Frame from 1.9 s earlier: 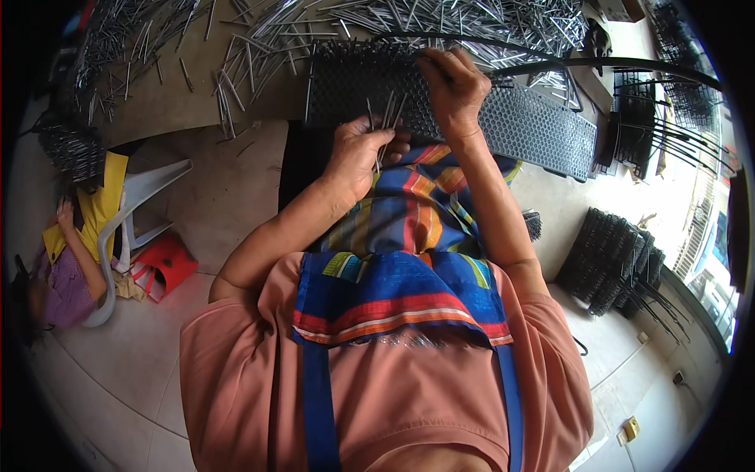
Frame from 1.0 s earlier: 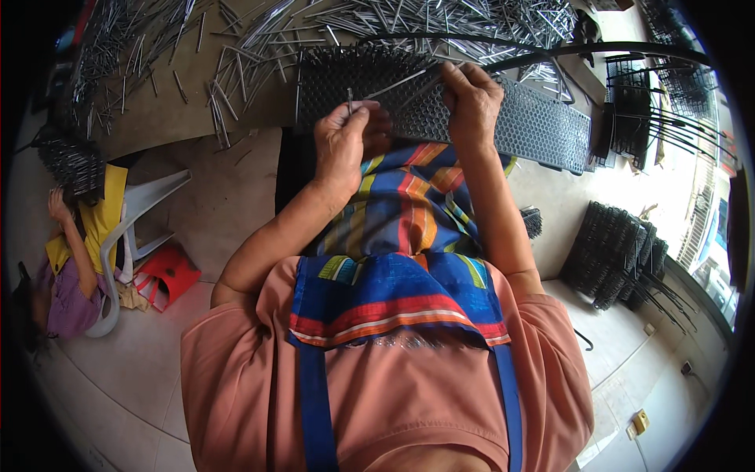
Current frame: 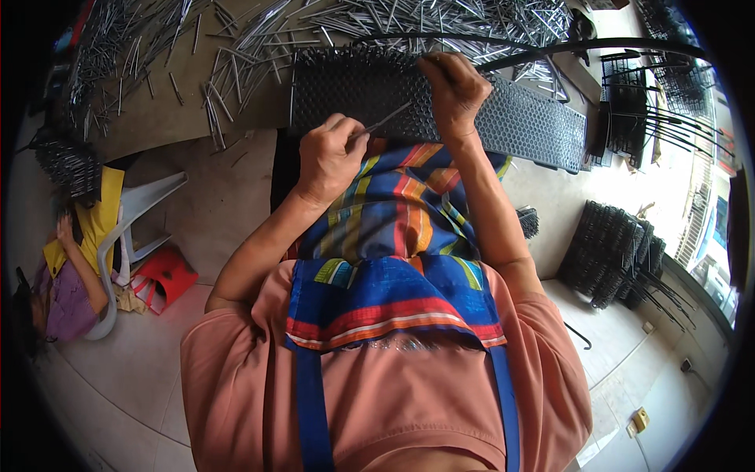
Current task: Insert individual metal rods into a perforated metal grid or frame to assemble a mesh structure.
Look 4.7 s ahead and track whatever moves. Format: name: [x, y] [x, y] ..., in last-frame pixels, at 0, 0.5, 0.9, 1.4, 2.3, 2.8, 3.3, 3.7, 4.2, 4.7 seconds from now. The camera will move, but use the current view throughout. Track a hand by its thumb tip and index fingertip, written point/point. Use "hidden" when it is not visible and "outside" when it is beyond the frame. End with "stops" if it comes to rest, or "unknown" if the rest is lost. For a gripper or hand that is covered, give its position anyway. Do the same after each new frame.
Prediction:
perforated metal grid rack: [429, 106] [429, 106] [429, 106] [429, 106] [429, 106] [429, 106] [429, 106] [450, 104] [446, 113] [445, 115]
small bunch of metal rods: [368, 130] [359, 131] [363, 125] [408, 123] hidden hidden hidden hidden hidden hidden
single metal rod: [387, 119] [383, 114] [393, 106] [420, 129] [442, 93] hidden hidden hidden hidden hidden
left hand: [365, 134]/[361, 133] [364, 136]/[361, 138] [376, 131]/[375, 135] [417, 120]/[421, 136] [417, 117]/[420, 128] [410, 124]/[414, 124] [412, 127]/[415, 124] [401, 16]/outside [397, 33]/outside [403, 19]/outside
right hand: [426, 64]/[430, 58] [424, 69]/[426, 61] [423, 73]/[426, 62] [422, 101]/[419, 95] [454, 81]/[453, 81] [451, 69]/[452, 65] [433, 71]/[436, 64] [436, 114]/[440, 111] [430, 120]/[435, 115] [429, 120]/[433, 114]

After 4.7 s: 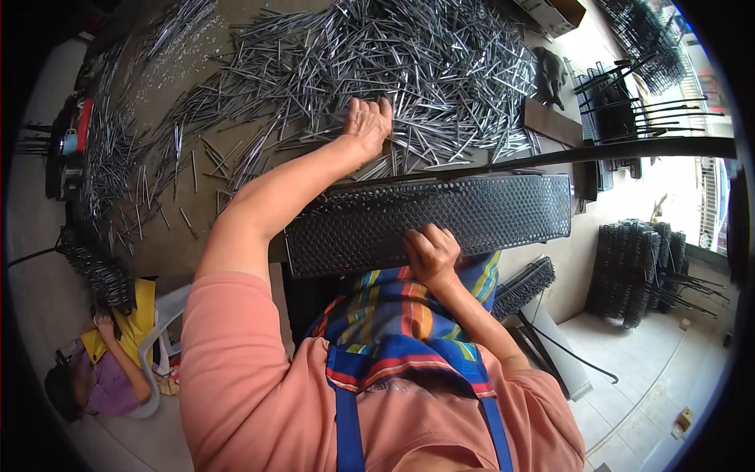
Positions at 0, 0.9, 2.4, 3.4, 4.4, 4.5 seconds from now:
large bundle of metal rods: [372, 104] [274, 61] [238, 213] [247, 117] [356, 289] [355, 289]
left hand: [373, 128]/[380, 95] [286, 47]/[279, 49] [248, 212]/[247, 212] [264, 111]/[268, 103] [374, 299]/[372, 281] [374, 300]/[373, 281]
right hand: [410, 240]/[412, 235] [358, 86]/[350, 87] [275, 219]/[273, 209] [308, 135]/[314, 130] [371, 276]/[375, 279] [371, 275]/[377, 279]

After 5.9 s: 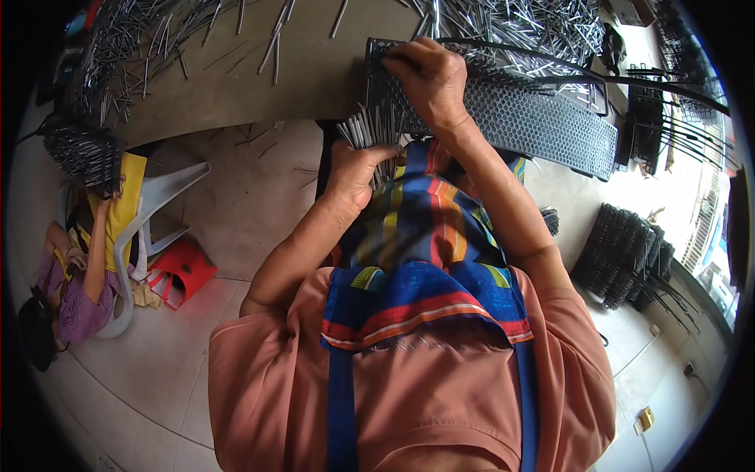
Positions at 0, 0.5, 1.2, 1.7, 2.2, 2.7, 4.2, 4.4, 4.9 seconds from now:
right hand: [397, 60]/[398, 51] [392, 57]/[390, 47] [412, 109]/[414, 111] [424, 56]/[426, 50] [406, 62]/[409, 53] [404, 59]/[406, 51] [410, 100]/[413, 87] [398, 60]/[400, 48] [405, 61]/[409, 54]

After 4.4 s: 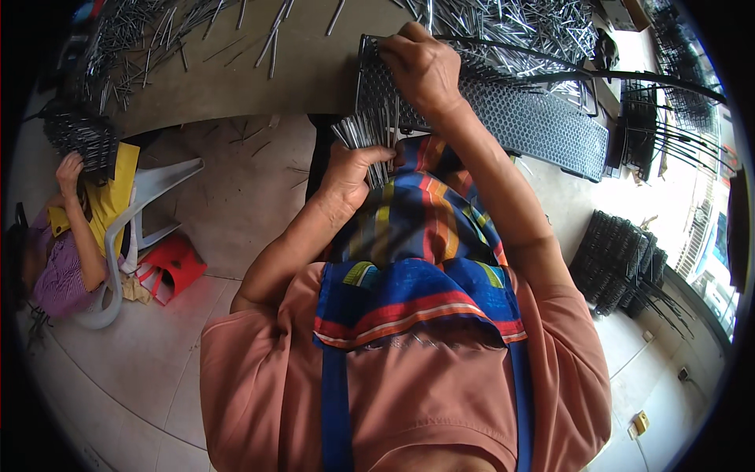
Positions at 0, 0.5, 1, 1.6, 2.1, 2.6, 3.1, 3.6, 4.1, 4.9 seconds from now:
large bundle of metal rods: [370, 139] [367, 139] [373, 143] [379, 142] [378, 141] [381, 136] [383, 144] [390, 143] [389, 145] [395, 146]
single metal rod: hidden [393, 121] [411, 132] hidden hidden hidden hidden hidden hidden hidden
left hand: [391, 153]/[393, 136] [388, 151]/[388, 133] [395, 152]/[394, 130] [402, 151]/[400, 140] [400, 149]/[399, 141] [401, 143]/[404, 137] [407, 153]/[408, 144] [409, 158]/[410, 144] stops
right hand: [388, 56]/[390, 45] [395, 57]/[399, 51] [410, 113]/[413, 112] [429, 61]/[434, 55] [422, 61]/[427, 53] [416, 56]/[415, 46] [445, 74]/[445, 71] [444, 66]/[446, 60] [434, 67]/[438, 62] [461, 70]/[463, 66]

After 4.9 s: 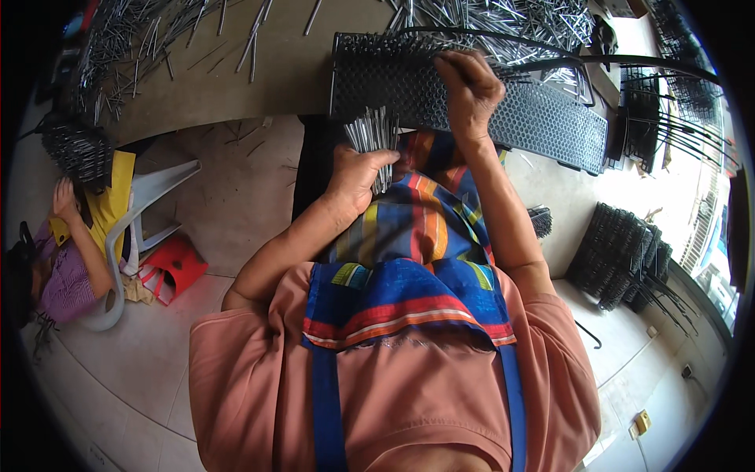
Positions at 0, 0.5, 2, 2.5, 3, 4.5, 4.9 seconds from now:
large bundle of metal rods: [375, 144] [375, 140] [375, 139] [377, 145] [380, 144] [375, 137] [358, 143]
single metal rod: hidden hidden [399, 131] [420, 127] hidden hidden hidden
left hand: [396, 152]/[396, 142] [397, 150]/[396, 140] [398, 150]/[398, 137] [400, 150]/[402, 137] [402, 156]/[403, 147] [398, 149]/[400, 136] [376, 149]/[379, 140]
right hand: [439, 62]/[441, 57] [425, 55]/[429, 47] [416, 58]/[428, 53] [435, 102]/[433, 103] [466, 69]/[468, 64] [430, 91]/[434, 83] [412, 76]/[412, 79]

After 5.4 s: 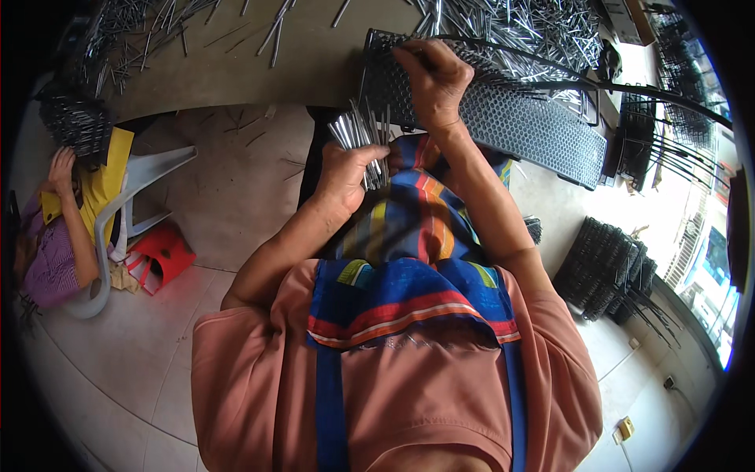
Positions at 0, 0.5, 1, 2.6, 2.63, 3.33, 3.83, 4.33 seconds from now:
large bundle of metal rods: [366, 139] [362, 134] [364, 135] [369, 123] [369, 125] [381, 138] [377, 142] [375, 125]
left hand: [386, 147]/[388, 140] [383, 139]/[385, 131] [387, 140]/[388, 132] [389, 127]/[393, 124] [389, 128]/[394, 124] [403, 143]/[407, 132] [398, 153]/[400, 143] [397, 131]/[400, 122]
right hand: [401, 51]/[405, 45] [389, 50]/[394, 44] [418, 61]/[418, 60] [415, 54]/[419, 47] [415, 54]/[419, 47] [406, 109]/[408, 113] [439, 57]/[443, 52] [420, 55]/[424, 49]

